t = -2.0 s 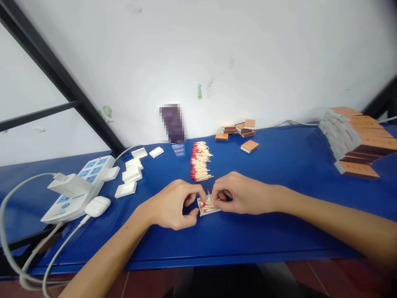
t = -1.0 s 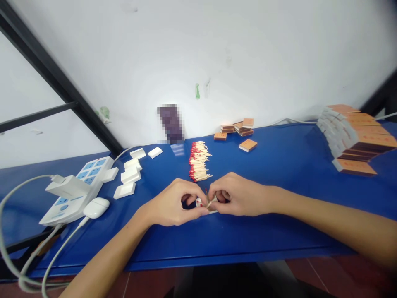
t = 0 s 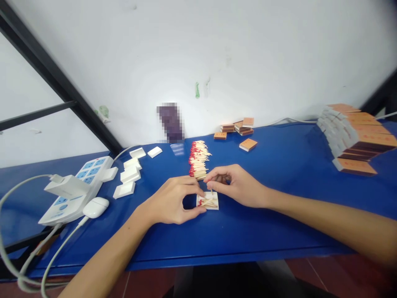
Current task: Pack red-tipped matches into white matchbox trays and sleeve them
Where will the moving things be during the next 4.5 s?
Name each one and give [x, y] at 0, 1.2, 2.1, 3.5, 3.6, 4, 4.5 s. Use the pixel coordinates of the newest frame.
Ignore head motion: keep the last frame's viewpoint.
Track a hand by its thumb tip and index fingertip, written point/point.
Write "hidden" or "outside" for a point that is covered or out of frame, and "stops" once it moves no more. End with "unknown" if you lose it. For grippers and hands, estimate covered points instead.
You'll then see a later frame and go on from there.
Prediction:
white matchbox tray: [208, 200] [207, 200] [206, 195] [205, 192] [205, 192] [206, 194] [207, 198]
left hand: [205, 210]/[205, 200] [204, 209]/[202, 202] [203, 203]/[202, 196] [200, 200]/[200, 195] [201, 200]/[201, 194] [193, 183]/[194, 181] [192, 182]/[197, 180]
right hand: [208, 186]/[205, 187] [207, 200]/[208, 203] [213, 195]/[215, 198] [212, 198]/[214, 199] [212, 199]/[214, 199] [213, 201]/[211, 195] [216, 177]/[208, 176]

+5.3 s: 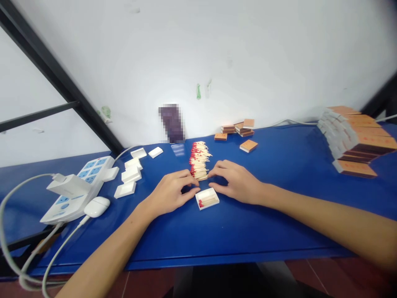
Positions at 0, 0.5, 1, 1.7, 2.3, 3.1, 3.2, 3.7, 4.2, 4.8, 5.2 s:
left hand: [197, 188]/[199, 187] [194, 184]/[197, 181] [194, 185]/[197, 183] [190, 184]/[196, 183] [190, 185]/[198, 184] [189, 184]/[199, 181] [190, 184]/[199, 181] [190, 185]/[200, 180] [188, 185]/[201, 179] [188, 186]/[200, 180] [187, 183]/[196, 181]

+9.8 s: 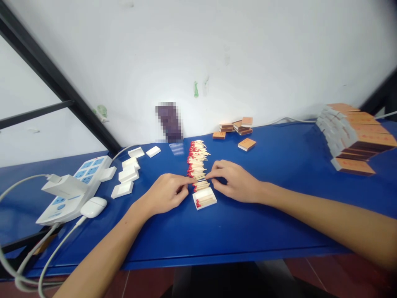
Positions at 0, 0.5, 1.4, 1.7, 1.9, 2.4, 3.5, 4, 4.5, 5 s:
left hand: [186, 187]/[199, 182] [187, 189]/[201, 184] [194, 189]/[199, 183] [193, 185]/[198, 185] [195, 187]/[199, 187] [199, 190]/[199, 187] [196, 188]/[194, 186] stops
right hand: [214, 181]/[205, 181] [210, 183]/[204, 181] [210, 186]/[206, 185] [210, 185]/[206, 186] [209, 185]/[207, 186] [207, 185]/[206, 187] [206, 185]/[209, 187] [208, 184]/[210, 187] stops

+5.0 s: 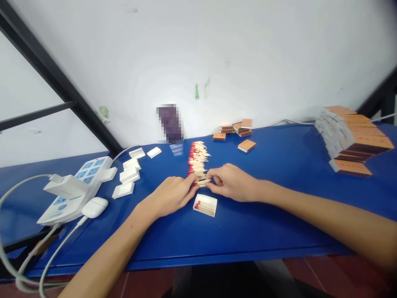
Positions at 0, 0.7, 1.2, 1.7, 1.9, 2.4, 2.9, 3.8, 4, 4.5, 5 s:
white matchbox tray: [205, 205] [205, 205] [204, 200] [205, 200] [207, 200] [205, 200] [206, 201] [205, 198] stops
small bunch of red-tipped matches: [202, 183] [205, 197] [204, 199] [204, 199] [204, 199] hidden hidden hidden hidden hidden hidden
left hand: [198, 188]/[193, 188] [198, 201]/[198, 202] [195, 188]/[196, 190] [193, 186]/[192, 188] [195, 195]/[195, 199] [198, 201]/[195, 197] [200, 198]/[195, 200] [201, 210]/[196, 197] [201, 210]/[195, 198] [202, 211]/[194, 197] [193, 186]/[194, 184]
right hand: [209, 185]/[214, 188] [213, 203]/[219, 207] [209, 197]/[210, 200] [212, 196]/[211, 201] [216, 188]/[213, 190] [211, 200]/[209, 198] [213, 206]/[208, 207] [213, 205]/[203, 201] [212, 205]/[205, 202] [212, 203]/[207, 201] [212, 186]/[203, 184]

